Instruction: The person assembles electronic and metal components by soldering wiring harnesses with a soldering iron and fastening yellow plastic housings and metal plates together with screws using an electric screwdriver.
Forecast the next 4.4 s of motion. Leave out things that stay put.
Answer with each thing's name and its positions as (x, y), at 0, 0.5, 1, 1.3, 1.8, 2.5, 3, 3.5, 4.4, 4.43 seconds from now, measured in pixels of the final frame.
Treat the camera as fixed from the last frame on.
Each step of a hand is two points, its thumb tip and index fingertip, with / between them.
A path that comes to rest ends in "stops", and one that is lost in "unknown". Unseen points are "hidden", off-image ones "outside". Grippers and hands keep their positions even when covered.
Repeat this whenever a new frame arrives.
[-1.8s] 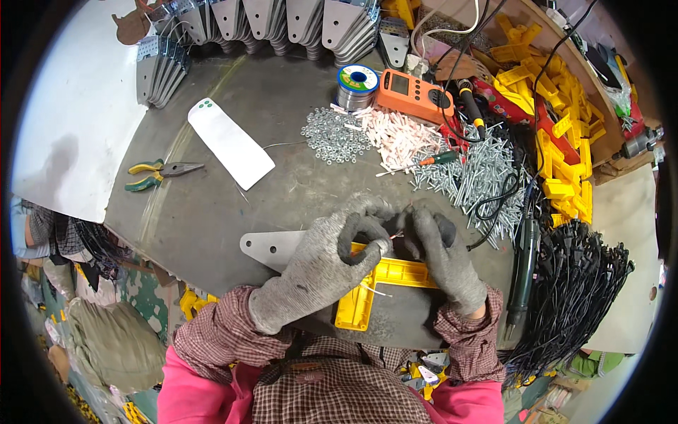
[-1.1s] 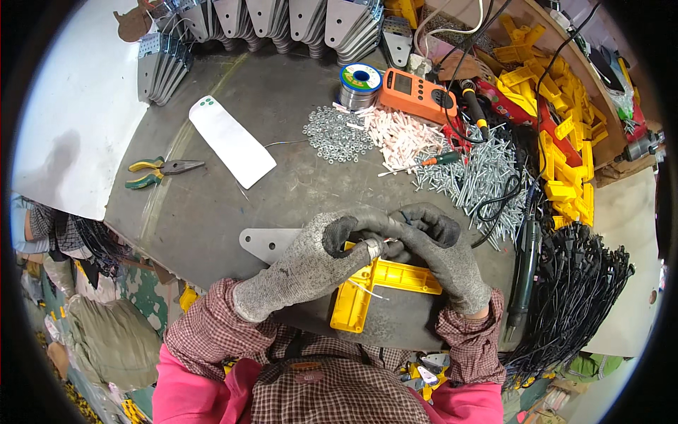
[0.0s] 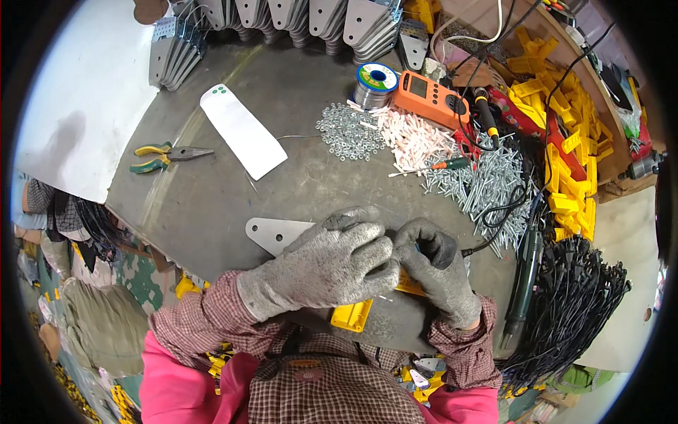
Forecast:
left hand: (374, 266)/(389, 262) (375, 260)/(394, 215) (386, 272)/(416, 226) (379, 265)/(415, 210) (382, 255)/(394, 202) (377, 258)/(397, 208) (371, 249)/(392, 203) (365, 275)/(382, 258) (367, 273)/(381, 245) (367, 273)/(380, 244)
right hand: (396, 251)/(394, 243) (397, 254)/(395, 250) (395, 268)/(402, 258) (400, 268)/(403, 245) (399, 259)/(403, 246) (399, 265)/(396, 246) (394, 253)/(396, 241) (397, 240)/(397, 231) (408, 267)/(411, 247) (419, 257)/(418, 239)

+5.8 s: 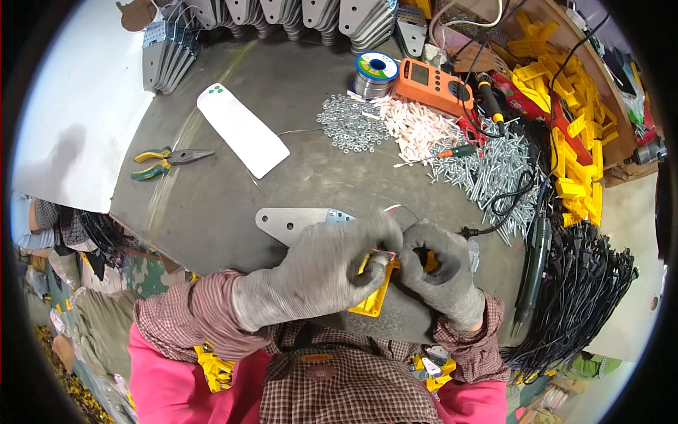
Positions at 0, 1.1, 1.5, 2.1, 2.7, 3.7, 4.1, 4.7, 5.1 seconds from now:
black power cord: (504, 204) (498, 201) (499, 200) (516, 191) (521, 175) stops
black and yellow soldering iron: (492, 103) (492, 103) (492, 103) (492, 103) (533, 101) (455, 161) (467, 159) (468, 174) (468, 175)
white paper strip: (243, 130) (243, 130) (243, 130) (237, 111) stops
strand of solder wire: (299, 131) (299, 131) (299, 131) (299, 131) hidden (389, 209) (372, 201) (398, 249) (400, 248)
left hand: (376, 269)/(389, 250) (387, 271)/(417, 245) (386, 252)/(401, 225) (237, 158)/(251, 145) (360, 206)/(377, 196) (375, 211)/(389, 185) (364, 199)/(373, 193) (378, 256)/(408, 217) (383, 257)/(412, 216)
right hand: (403, 257)/(401, 246) (409, 265)/(406, 242) (407, 264)/(409, 248) (404, 261)/(410, 240) (521, 100)/(522, 89) (458, 152)/(464, 129) (492, 129)/(476, 134) (489, 135)/(470, 146) (489, 133)/(469, 145)

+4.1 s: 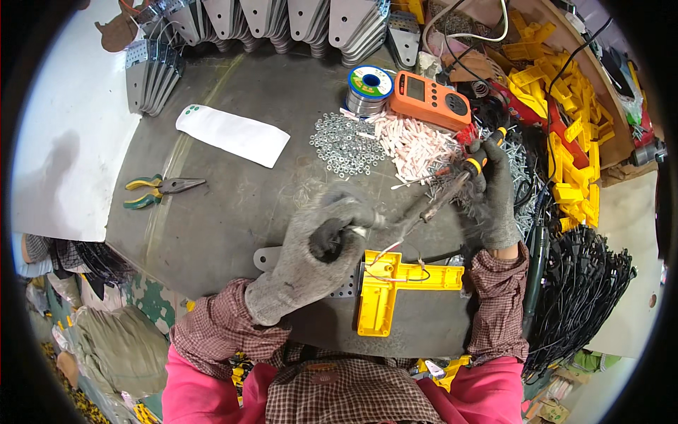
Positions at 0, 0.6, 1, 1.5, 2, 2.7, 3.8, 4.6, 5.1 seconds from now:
yellow T-shaped housing base: (389, 281) (389, 281) (389, 281) (389, 281) (389, 281) (389, 281) (387, 296) (396, 285) (394, 287)
black and yellow soldering iron: (466, 174) (468, 194) (468, 194) (544, 172) (516, 130) (489, 114) stops
strand of solder wire: (371, 227) (398, 274) (401, 272) hidden hidden hidden (307, 185) stops
left hand: (363, 228)/(372, 222) (380, 283)/(409, 248) (385, 284)/(412, 247) (300, 270)/(315, 250) (378, 291)/(389, 273) (424, 259)/(426, 247) (371, 292)/(394, 264) (367, 301)/(387, 287) (372, 295)/(387, 285)
right hand: (491, 142)/(475, 148) (489, 152)/(470, 164) (489, 150)/(468, 163) (558, 163)/(556, 150) (508, 128)/(509, 116) (473, 231)/(471, 202) (419, 271)/(425, 284) (412, 243)/(413, 239) (409, 244)/(413, 239)

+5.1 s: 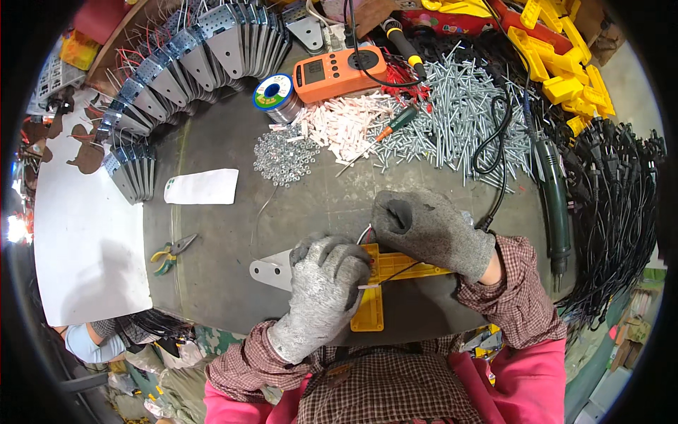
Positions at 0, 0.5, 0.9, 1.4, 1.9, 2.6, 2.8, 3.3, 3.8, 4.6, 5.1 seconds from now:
yellow T-shaped housing base: (379, 271) (371, 252) (378, 250) (375, 248) (365, 300) (386, 250) (376, 254) (373, 252) (361, 239) (365, 244) (365, 246)
black power cord: (489, 151) (489, 151) (489, 151) (489, 151) (489, 151) (492, 162) (488, 168) (481, 165) (473, 167) (489, 159) (489, 159)
small green and orange screwdriver: (397, 123) (392, 130) (442, 218) (419, 249) (433, 166) (438, 91) stops
left hand: (361, 285)/(367, 272) (354, 288)/(355, 266) (368, 297)/(369, 272) (368, 296)/(373, 272) (427, 236)/(404, 132) (383, 291)/(371, 263) (360, 278)/(359, 264) (364, 289)/(372, 268) (379, 293)/(375, 262) (377, 317)/(363, 275) (378, 304)/(368, 273)
right hand: (382, 222)/(388, 215) (416, 125)/(401, 110) (427, 224)/(420, 213) (371, 254)/(383, 241) (378, 214)/(382, 189) (461, 246)/(469, 218) (444, 248)/(443, 226) (456, 234)/(445, 217) (396, 257)/(367, 241) (519, 62)/(510, 48) (508, 15)/(532, 13)

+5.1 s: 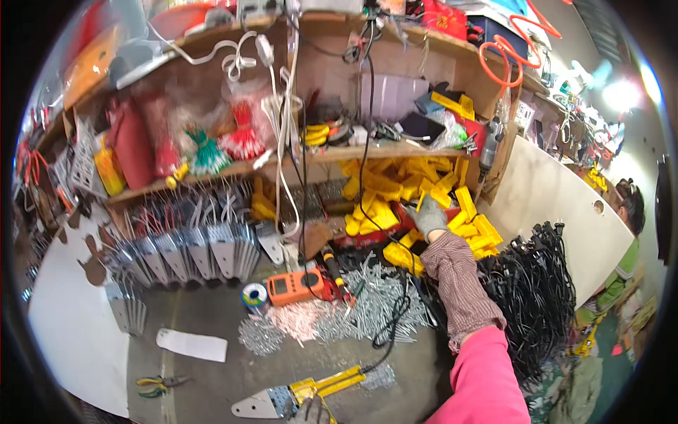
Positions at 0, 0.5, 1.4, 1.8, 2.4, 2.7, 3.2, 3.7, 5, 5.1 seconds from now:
grey metal heating plate: (265, 405) (265, 405) (269, 402) (257, 400) (250, 397) (250, 397) (256, 396) (266, 397) (255, 391) (257, 390)
yellow T-shaped housing cover: hidden (500, 226) (322, 394) (317, 392) (314, 394) (314, 394) (313, 392) (315, 390) (324, 413) (326, 415)
left hand: outside/(323, 406) outside/(325, 406) outside outside/(318, 397) (334, 357)/(332, 338) (322, 322)/(323, 316) outside/(312, 419) outside (352, 379)/(354, 367) (350, 382)/(354, 368)
right hand: (408, 209)/(426, 196) (470, 263)/(475, 245) (337, 391)/(325, 371) (323, 365)/(331, 362) (347, 347)/(349, 342) (346, 321)/(345, 318) (345, 336)/(343, 328) outside (366, 384)/(363, 377) (367, 384)/(363, 377)

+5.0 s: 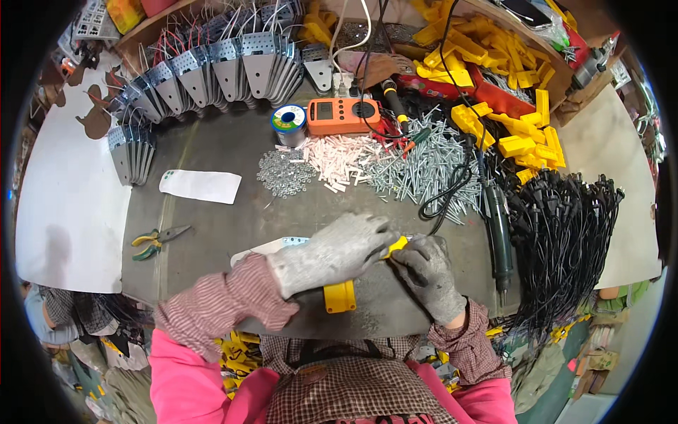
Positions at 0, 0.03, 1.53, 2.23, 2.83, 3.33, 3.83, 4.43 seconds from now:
grey metal heating plate: (265, 251) (267, 250) (305, 263) (305, 263) (305, 263) (283, 257) (262, 251) (276, 247)
yellow T-shaped housing cover: (341, 293) (343, 294) (347, 255) (347, 255) (347, 255) (341, 277) (357, 253) (355, 310)
dark green electric screwdriver: (499, 231) (499, 231) (499, 231) (499, 231) (499, 231) (499, 231) (502, 221) (478, 233)
long silver screw: hidden hidden hidden (399, 287) (362, 260) hidden hidden hidden
left hand: (384, 253)/(389, 238) (382, 258)/(389, 240) (367, 212)/(378, 201) (370, 213)/(377, 202) (365, 216)/(379, 205) (351, 246)/(356, 232) (358, 262)/(363, 231) (389, 267)/(395, 237)
right hand: (399, 264)/(399, 254) (399, 265)/(399, 255) (436, 184)/(440, 176) (416, 290)/(411, 281) (377, 280)/(369, 260) (361, 274)/(349, 263) (501, 245)/(518, 224) (490, 285)/(455, 225)

